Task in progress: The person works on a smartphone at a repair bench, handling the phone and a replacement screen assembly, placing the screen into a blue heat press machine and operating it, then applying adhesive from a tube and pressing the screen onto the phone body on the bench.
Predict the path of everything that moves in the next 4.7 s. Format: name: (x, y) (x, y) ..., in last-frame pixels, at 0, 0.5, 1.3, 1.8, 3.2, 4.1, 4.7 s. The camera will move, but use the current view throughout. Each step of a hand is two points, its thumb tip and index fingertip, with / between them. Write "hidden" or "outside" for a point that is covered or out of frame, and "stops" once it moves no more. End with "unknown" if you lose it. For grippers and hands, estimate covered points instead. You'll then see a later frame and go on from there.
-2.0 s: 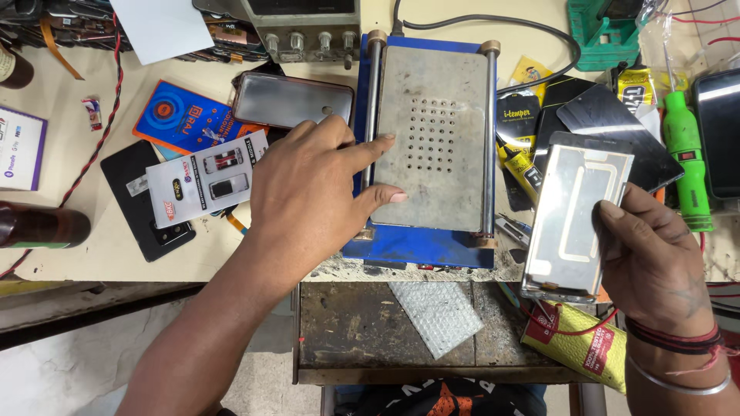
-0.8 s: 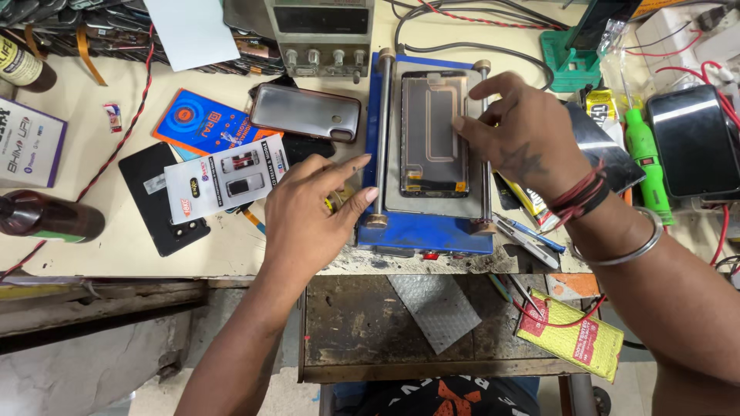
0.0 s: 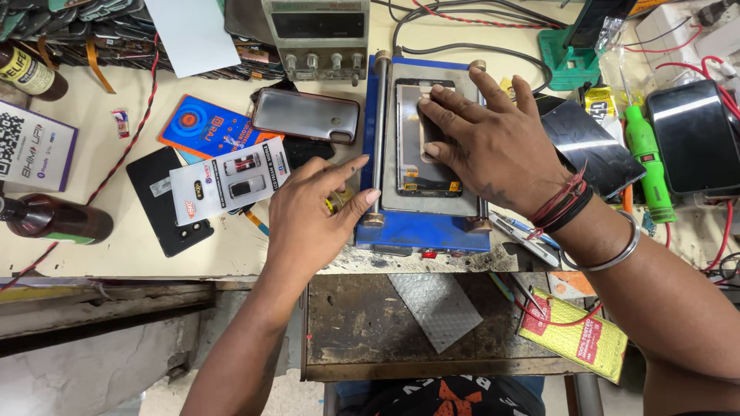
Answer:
small yellow spool of cutting wire: (331, 205) hidden hidden hidden (324, 264) hidden hidden
left hand: (379, 196)/(363, 158) (386, 183)/(384, 168) (386, 181)/(382, 169) (385, 180)/(383, 170) (357, 237)/(345, 219) (428, 412)/(448, 388) (449, 395)/(453, 371)
right hand: (431, 151)/(426, 99) (426, 83)/(428, 74) (416, 73)/(419, 63) (423, 62)/(424, 55) (448, 261)/(455, 232) outside/(438, 414) (562, 376)/(545, 395)

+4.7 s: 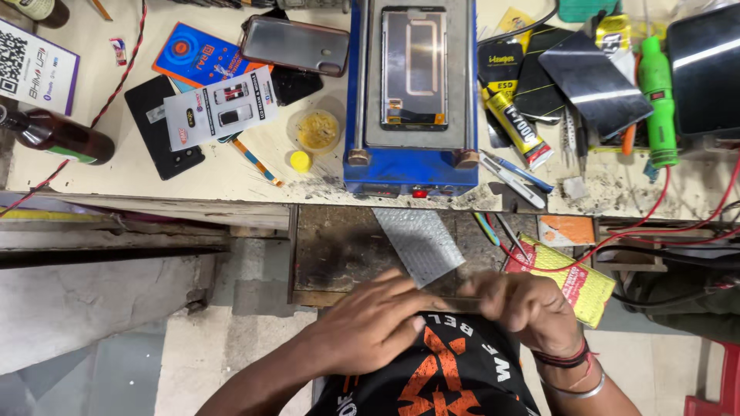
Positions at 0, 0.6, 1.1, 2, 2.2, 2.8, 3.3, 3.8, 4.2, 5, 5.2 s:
small yellow spool of cutting wire: hidden (387, 292) (333, 251) (292, 157) (293, 137) (300, 133) (302, 127) (297, 127) (307, 130) (301, 129) (317, 135)
left hand: (424, 324)/(434, 305) (400, 304)/(388, 288) (340, 254)/(332, 232) (310, 161)/(346, 136) (307, 149)/(344, 126) (313, 145)/(353, 123) (319, 138)/(354, 114) (319, 137)/(350, 112) (324, 138)/(359, 112) (323, 136)/(352, 110) (330, 140)/(363, 117)
right hand: (535, 310)/(519, 329) (549, 267)/(532, 274) (641, 344)/(619, 342) (524, 158)/(498, 143) (508, 157)/(488, 139) (510, 155)/(488, 140) (510, 160)/(491, 147) (506, 156)/(491, 145) (511, 148)/(500, 137) (513, 149)/(495, 135) (536, 134)/(507, 126)

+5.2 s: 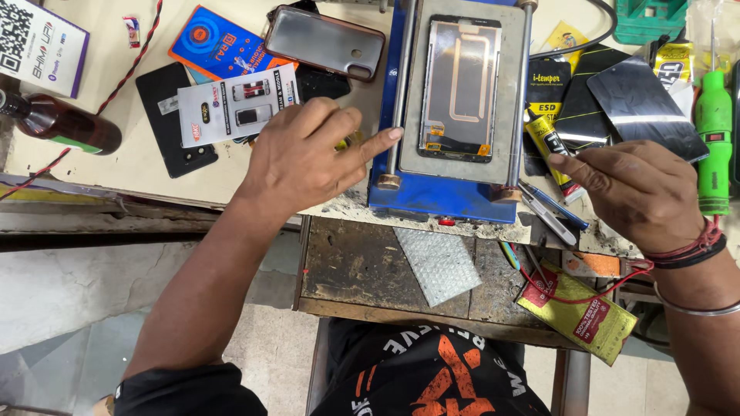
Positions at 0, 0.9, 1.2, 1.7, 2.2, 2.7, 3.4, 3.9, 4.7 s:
phone screen assembly: (460, 88) (460, 88) (460, 88) (460, 88) (460, 88) (460, 88) (460, 88) (450, 67) (449, 67)
blue heat press machine: (453, 114) (453, 114) (453, 114) (453, 114) (453, 114) (453, 114) (453, 114) (441, 93) (442, 91)
small yellow spool of cutting wire: (343, 143) (326, 143) (336, 144) (322, 143) (308, 133) (332, 140) (322, 139) (305, 114) (322, 113)
left hand: (355, 149)/(396, 130) (347, 151)/(382, 129) (352, 155)/(385, 133) (344, 149)/(378, 128) (324, 139)/(362, 116) (348, 148)/(385, 126) (344, 137)/(376, 117) (321, 119)/(360, 94) (340, 124)/(376, 91)
right hand: (581, 165)/(551, 153) (548, 177)/(539, 166) (553, 169)/(561, 171) (549, 157)/(540, 146) (545, 158)/(517, 145) (573, 142)/(541, 125) (556, 128)/(527, 117) (557, 121)/(517, 110) (541, 129)/(519, 101)

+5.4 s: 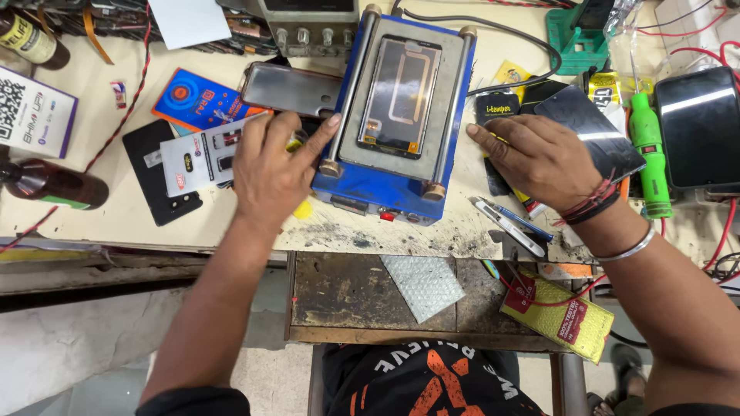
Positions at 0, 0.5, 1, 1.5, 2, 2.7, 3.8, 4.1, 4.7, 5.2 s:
phone screen assembly: (400, 96) (425, 76) (450, 29) (454, 15) (453, 1) outside stops
blue heat press machine: (395, 117) (422, 101) (450, 62) (454, 47) (450, 39) (444, 25) stops
small yellow spool of cutting wire: (295, 143) (331, 132) (361, 90) (363, 73) hidden hidden (310, 47) (324, 52) (355, 58) (343, 62)
left hand: (311, 151)/(338, 117) (350, 143)/(370, 102) (377, 99)/(409, 44) (380, 80)/(420, 20) (377, 47)/outside (362, 55)/outside (319, 52)/(353, 17) (317, 52)/(359, 27) (342, 79)/(391, 51) (334, 98)/(385, 52)
right hand: (491, 148)/(470, 125) (495, 137)/(479, 106) (502, 80)/(486, 51) (491, 73)/(484, 37) (468, 49)/(467, 6) (495, 46)/(474, 12) (510, 56)/(479, 30) (517, 37)/(482, 12) (533, 10)/outside outside

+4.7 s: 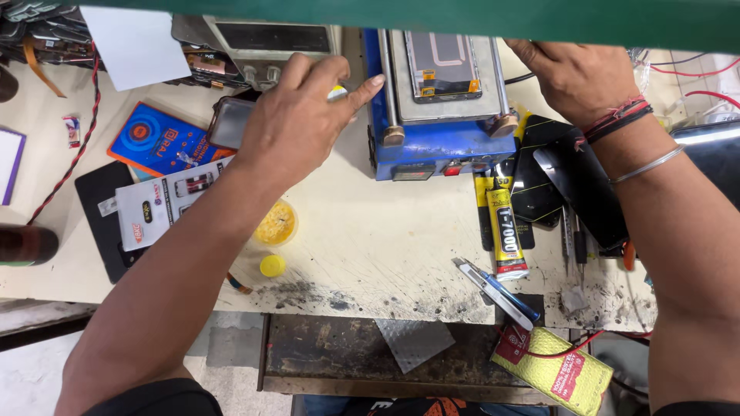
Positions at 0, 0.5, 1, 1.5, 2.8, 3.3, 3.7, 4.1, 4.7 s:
phone screen assembly: (442, 64) (442, 64) (442, 64) (442, 64) (433, 83) (449, 50) (429, 39) (434, 46) (434, 46)
blue heat press machine: (442, 102) (442, 102) (442, 102) (442, 102) (431, 111) (446, 89) (426, 72) stops
small yellow spool of cutting wire: (336, 92) (323, 97) (330, 109) (296, 96) (253, 101) hidden hidden hidden hidden
left hand: (322, 114)/(376, 86) (313, 134)/(369, 89) (315, 110)/(373, 85) (286, 110)/(329, 73) (249, 104)/(281, 67) (322, 131)/(340, 95) (354, 139)/(366, 102) (292, 152)/(304, 111) (322, 197)/(332, 162)
right hand: (536, 44)/(502, 27) (530, 25)/(520, 21) (517, 11)/outside (525, 21)/(532, 3) (520, 74)/(498, 54) (510, 97)/(497, 48) (497, 112)/(479, 65) (503, 128)/(493, 100) (442, 236)/(441, 227)

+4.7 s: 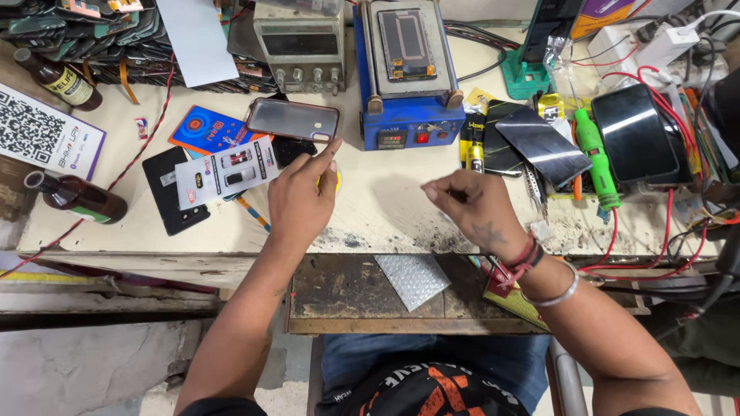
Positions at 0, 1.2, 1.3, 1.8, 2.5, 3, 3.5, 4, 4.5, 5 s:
small yellow spool of cutting wire: hidden (152, 366) (182, 346) (344, 277) (338, 340) (333, 395) (366, 406) (374, 404) (381, 401) (400, 392)
left hand: (335, 163)/(342, 136) (118, 358)/(111, 348) (154, 339)/(147, 332) (344, 260)/(348, 250) outside/(168, 395) (343, 403)/(356, 354) (388, 392)/(372, 389) (401, 388)/(379, 388) (397, 387)/(379, 387) (413, 380)/(408, 378)
right hand: (430, 194)/(429, 190) (440, 131)/(435, 101) (438, 130)/(433, 99) (434, 129)/(432, 95) (460, 256)/(468, 225) (420, 376)/(415, 386) (469, 333)/(457, 359) (462, 328)/(449, 345) (486, 310)/(463, 315) (467, 386)/(462, 391)

